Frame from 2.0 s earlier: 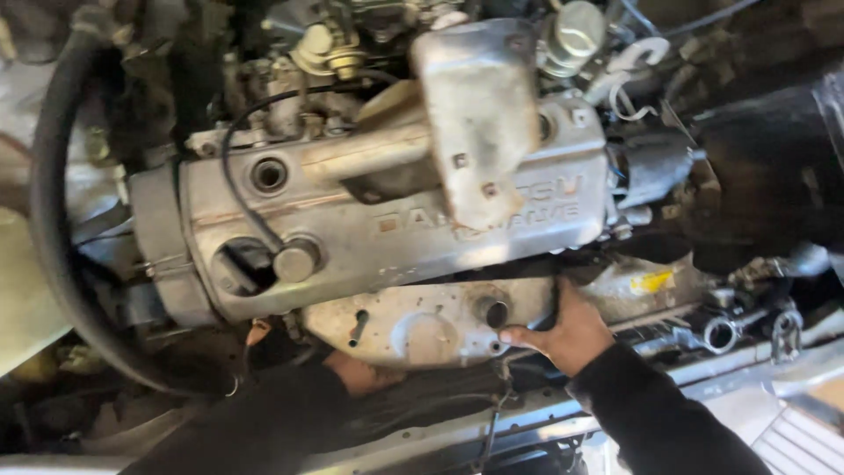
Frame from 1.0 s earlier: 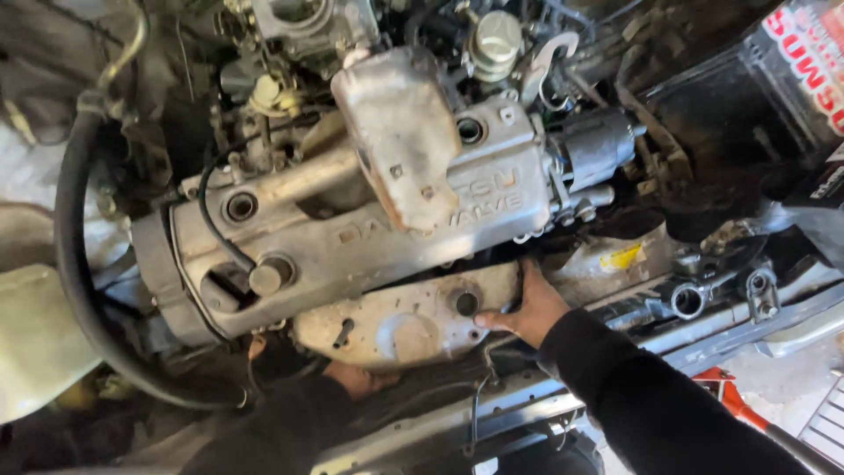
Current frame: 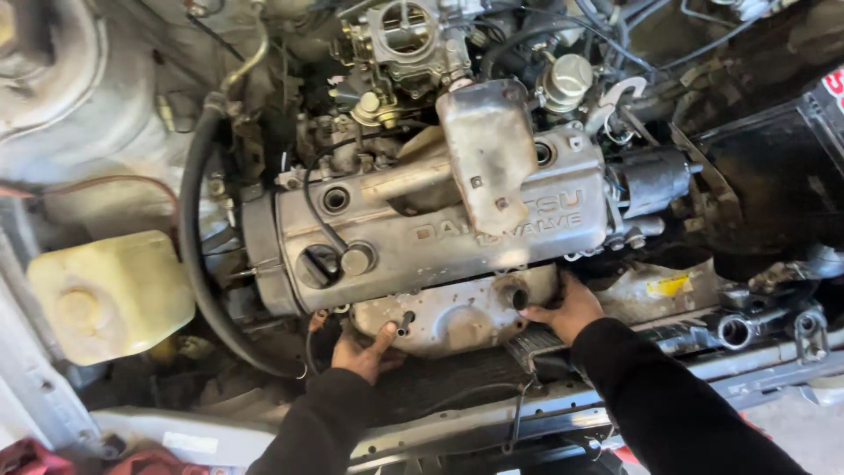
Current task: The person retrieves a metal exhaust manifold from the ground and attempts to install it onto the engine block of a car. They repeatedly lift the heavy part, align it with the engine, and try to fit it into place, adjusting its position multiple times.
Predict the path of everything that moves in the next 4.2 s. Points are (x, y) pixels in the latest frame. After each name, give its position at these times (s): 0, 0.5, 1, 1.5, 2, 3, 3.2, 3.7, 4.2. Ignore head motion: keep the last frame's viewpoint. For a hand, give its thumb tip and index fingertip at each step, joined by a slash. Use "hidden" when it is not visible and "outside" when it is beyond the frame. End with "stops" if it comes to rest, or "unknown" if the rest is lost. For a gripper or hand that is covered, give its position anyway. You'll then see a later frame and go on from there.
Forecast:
wide metal exhaust manifold heat shield with round hole: (459, 314) (451, 315) (451, 317) (449, 312) (451, 311) (452, 308) (453, 300) (454, 287) (455, 345)
left hand: (391, 325)/(378, 317) (389, 327)/(372, 319) (388, 324)/(370, 316) (385, 321)/(370, 318) (383, 320)/(368, 316) (386, 321)/(370, 317) (389, 315)/(367, 311) (391, 310)/(361, 317) outside/(393, 462)
right hand: (526, 312)/(547, 273) (521, 315)/(553, 269) (516, 316)/(540, 280) (514, 311)/(547, 275) (517, 303)/(544, 275) (518, 299)/(545, 263) (520, 293)/(546, 258) (524, 280)/(560, 245) (591, 461)/(600, 422)

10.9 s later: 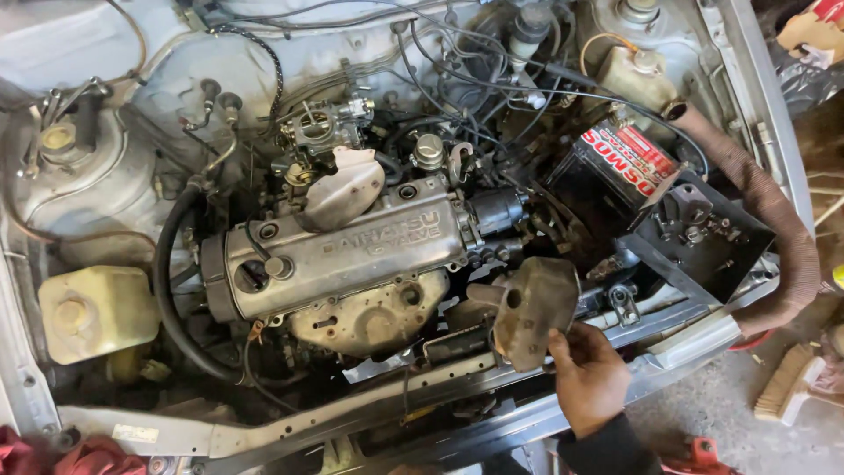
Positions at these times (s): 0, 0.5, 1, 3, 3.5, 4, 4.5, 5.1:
metal heat shield with attached air pipe: (531, 311) (487, 318) (515, 347) outside outside outside (397, 411) (450, 314)
right hand: (556, 334)/(564, 328) (492, 330)/(505, 326) (549, 355)/(548, 349) outside outside outside (483, 396)/(466, 381) (475, 287)/(462, 286)

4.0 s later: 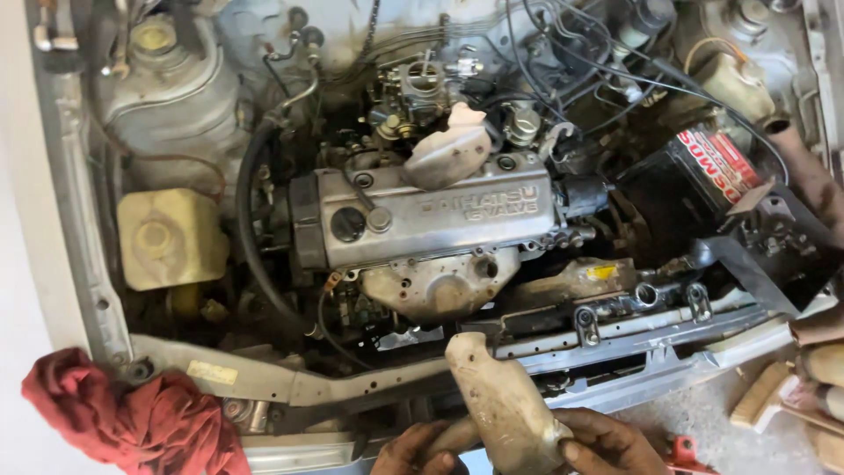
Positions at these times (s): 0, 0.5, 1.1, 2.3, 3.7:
metal heat shield with attached air pipe: (504, 409) (507, 327) (557, 244) (522, 260) (490, 257)
left hand: (452, 459)/(447, 426) (490, 369)/(475, 330) (537, 266)/(535, 255) (503, 285)/(492, 281) (464, 292)/(459, 279)
right hand: (569, 448)/(543, 419) (607, 322)/(589, 306) (579, 224)/(565, 220) (557, 246)/(546, 248) (610, 239)/(618, 225)

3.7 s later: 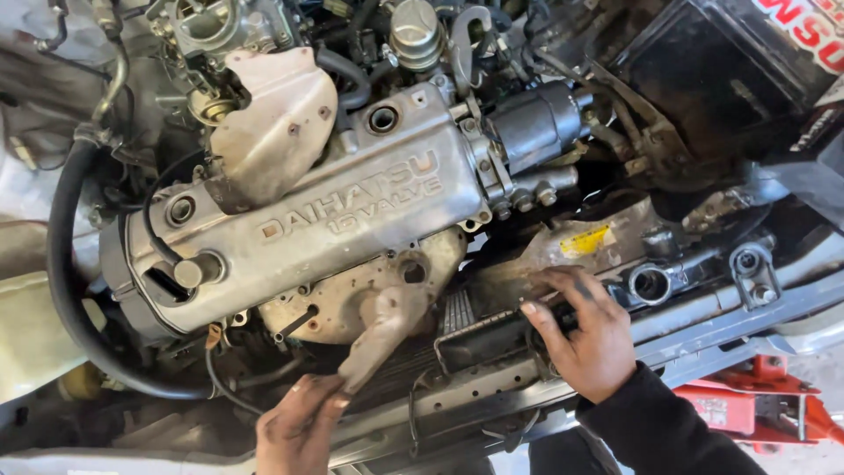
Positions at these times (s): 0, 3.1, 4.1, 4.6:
metal heat shield with attached air pipe: (384, 327) (447, 300) (427, 282) (430, 285)
left hand: (345, 398)/(338, 379) (415, 356)/(418, 335) (415, 312)/(418, 301) (418, 316)/(413, 310)
right hand: (531, 303)/(544, 276) (528, 311)/(535, 281) (436, 280)/(447, 237) (436, 281)/(440, 246)

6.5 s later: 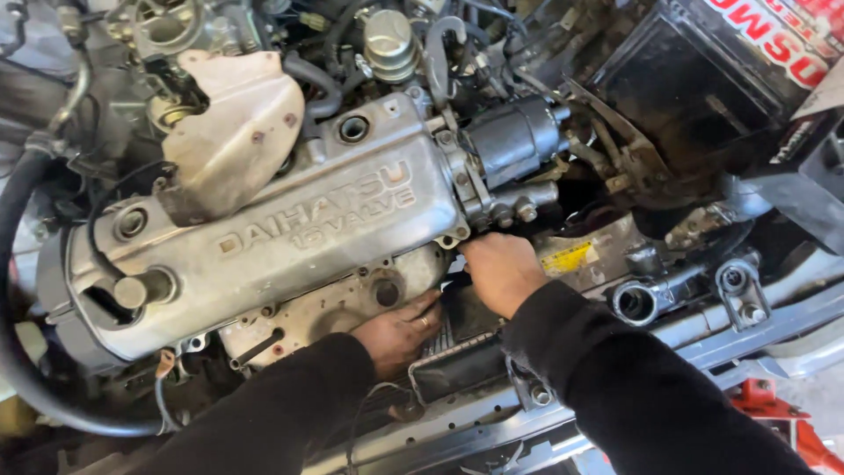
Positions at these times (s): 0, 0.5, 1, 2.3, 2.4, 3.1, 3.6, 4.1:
metal heat shield with attached air pipe: (448, 284) (458, 280) (455, 279) (436, 304) (434, 302) (430, 299) (425, 307) hidden
left hand: (411, 359)/(425, 329) (421, 330)/(423, 313) (425, 330)/(422, 314) (389, 352)/(400, 338) (391, 349)/(398, 338) (393, 363)/(387, 357) (390, 360)/(417, 321) (352, 380)/(354, 356)
right hand: (471, 264)/(471, 262) (463, 274)/(483, 262) (464, 275)/(475, 254) (461, 271)/(469, 248) (462, 271)/(467, 247) (453, 275)/(458, 247) (452, 280)/(458, 254) (455, 279)/(459, 242)

